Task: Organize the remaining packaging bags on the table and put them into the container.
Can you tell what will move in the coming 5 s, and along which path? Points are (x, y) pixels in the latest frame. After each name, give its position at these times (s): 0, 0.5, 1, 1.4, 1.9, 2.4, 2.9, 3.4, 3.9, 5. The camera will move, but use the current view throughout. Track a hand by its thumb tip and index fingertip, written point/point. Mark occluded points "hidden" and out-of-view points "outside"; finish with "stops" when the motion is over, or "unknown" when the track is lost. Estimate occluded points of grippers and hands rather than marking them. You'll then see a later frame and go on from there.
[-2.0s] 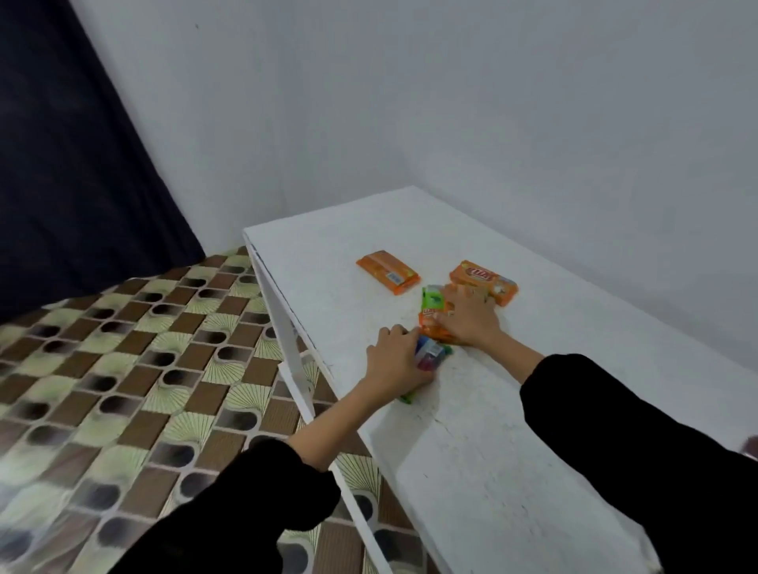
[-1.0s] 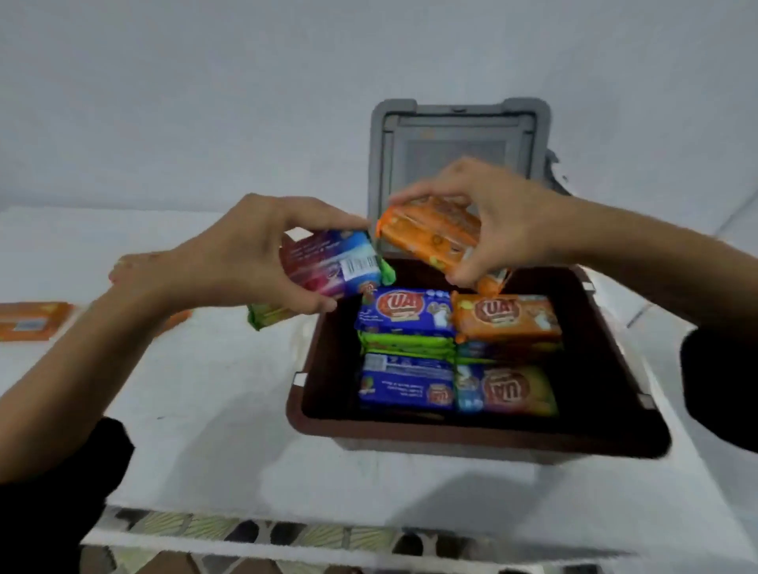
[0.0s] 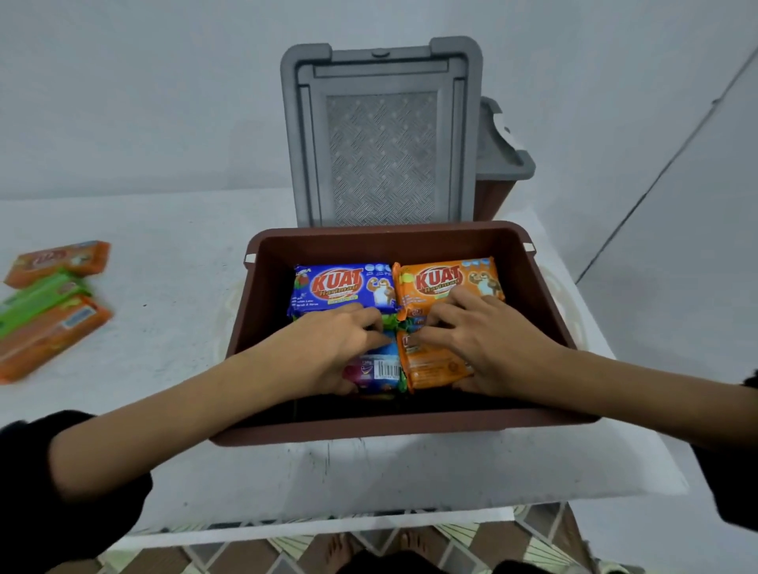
orange snack packet: outside outside outside outside outside outside (326, 336) (357, 360) (358, 361) hidden
orange snack packet: (50, 337) (50, 337) (50, 337) (49, 342) (72, 355) (185, 232) (464, 323) (460, 352) (457, 353) hidden
left hand: (371, 380)/(403, 328) (159, 187)/(176, 163) outside outside outside (32, 266)/(34, 204) (355, 359)/(387, 299) (366, 408)/(388, 346) (378, 382)/(415, 321) (27, 299)/outside
right hand: (440, 389)/(408, 334) (233, 214)/(199, 157) outside (24, 373)/(5, 346) (58, 371)/(5, 346) (170, 254)/(111, 196) (460, 368)/(399, 278) (438, 373)/(402, 314) (432, 373)/(396, 312) (37, 241)/outside

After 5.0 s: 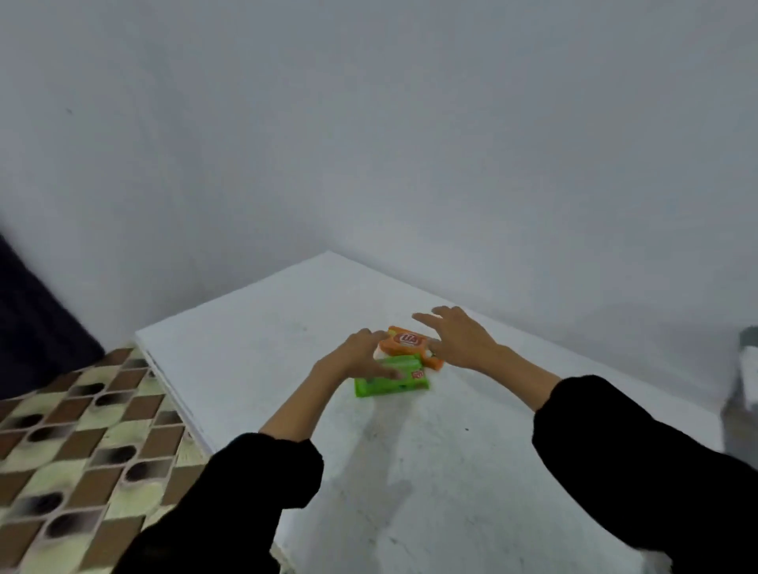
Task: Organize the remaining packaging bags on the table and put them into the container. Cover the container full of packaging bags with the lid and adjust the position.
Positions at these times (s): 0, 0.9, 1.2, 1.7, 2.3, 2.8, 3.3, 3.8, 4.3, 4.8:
green snack packet: (392, 376) (378, 372) (486, 355) outside outside outside outside stops
orange snack packet: (411, 347) (453, 322) (581, 300) outside outside outside outside outside outside hidden
left hand: (401, 375)/(388, 333) (390, 388)/(396, 352) (506, 386)/(517, 331) outside outside outside outside outside outside outside
right hand: (429, 336)/(414, 308) (451, 333)/(442, 308) (578, 318)/(564, 279) outside outside outside outside outside outside outside

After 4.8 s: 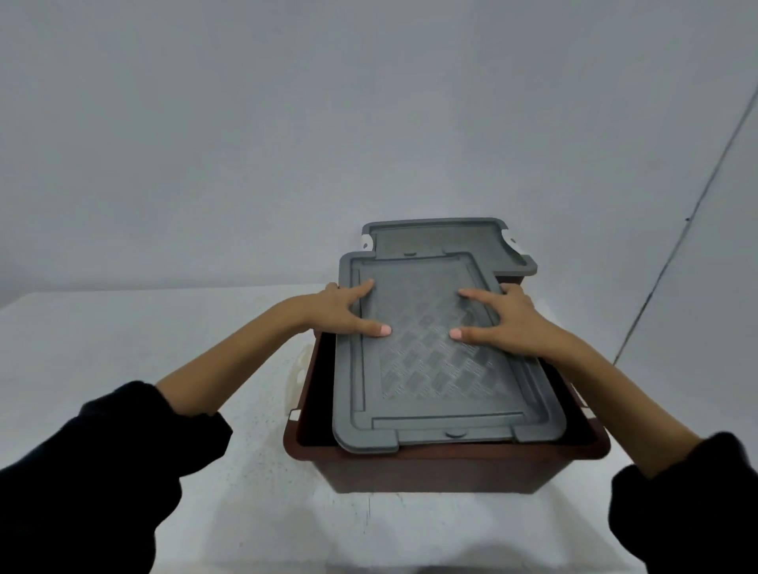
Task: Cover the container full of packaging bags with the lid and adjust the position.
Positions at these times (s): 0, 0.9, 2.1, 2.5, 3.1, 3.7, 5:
gray patterned container lid: (436, 343) (441, 367) (444, 376) (448, 372) (436, 367) (429, 361) (430, 360)
left hand: (388, 327)/(372, 278) (374, 311)/(370, 296) (392, 341)/(386, 302) (393, 341)/(384, 304) (381, 338)/(370, 303) (379, 351)/(326, 307) (331, 348)/(330, 319)
right hand: (448, 335)/(456, 287) (474, 334)/(461, 303) (478, 335)/(485, 292) (515, 353)/(522, 320) (514, 365)/(525, 333) (512, 355)/(517, 323) (481, 370)/(477, 333)

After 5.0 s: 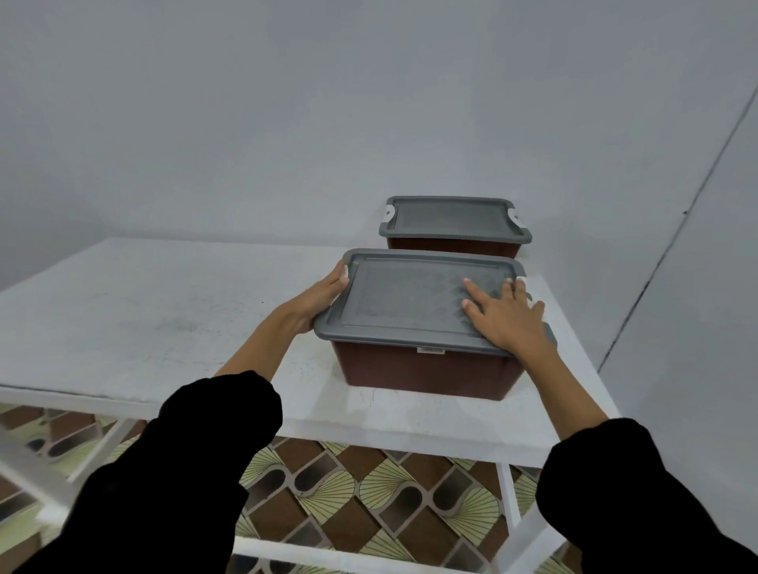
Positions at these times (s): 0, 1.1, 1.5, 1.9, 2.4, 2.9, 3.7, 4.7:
gray patterned container lid: (431, 298) (433, 303) (406, 306) (329, 301) (287, 294) (284, 290) (284, 261) (308, 213)
brown plastic container: (426, 361) (430, 365) (398, 366) (319, 365) (274, 356) (269, 353) (275, 315) (303, 251)
left hand: (355, 271)/(356, 255) (355, 285)/(359, 268) (329, 283)/(338, 270) (254, 283)/(267, 270) (216, 275)/(231, 265) (219, 279)/(225, 265) (268, 265)/(275, 256) (296, 217)/(301, 211)
right hand: (467, 297)/(469, 274) (480, 293)/(494, 273) (447, 296)/(469, 274) (363, 297)/(395, 271) (317, 289)/(355, 265) (319, 287)/(343, 271) (299, 257)/(314, 245) (327, 209)/(335, 216)

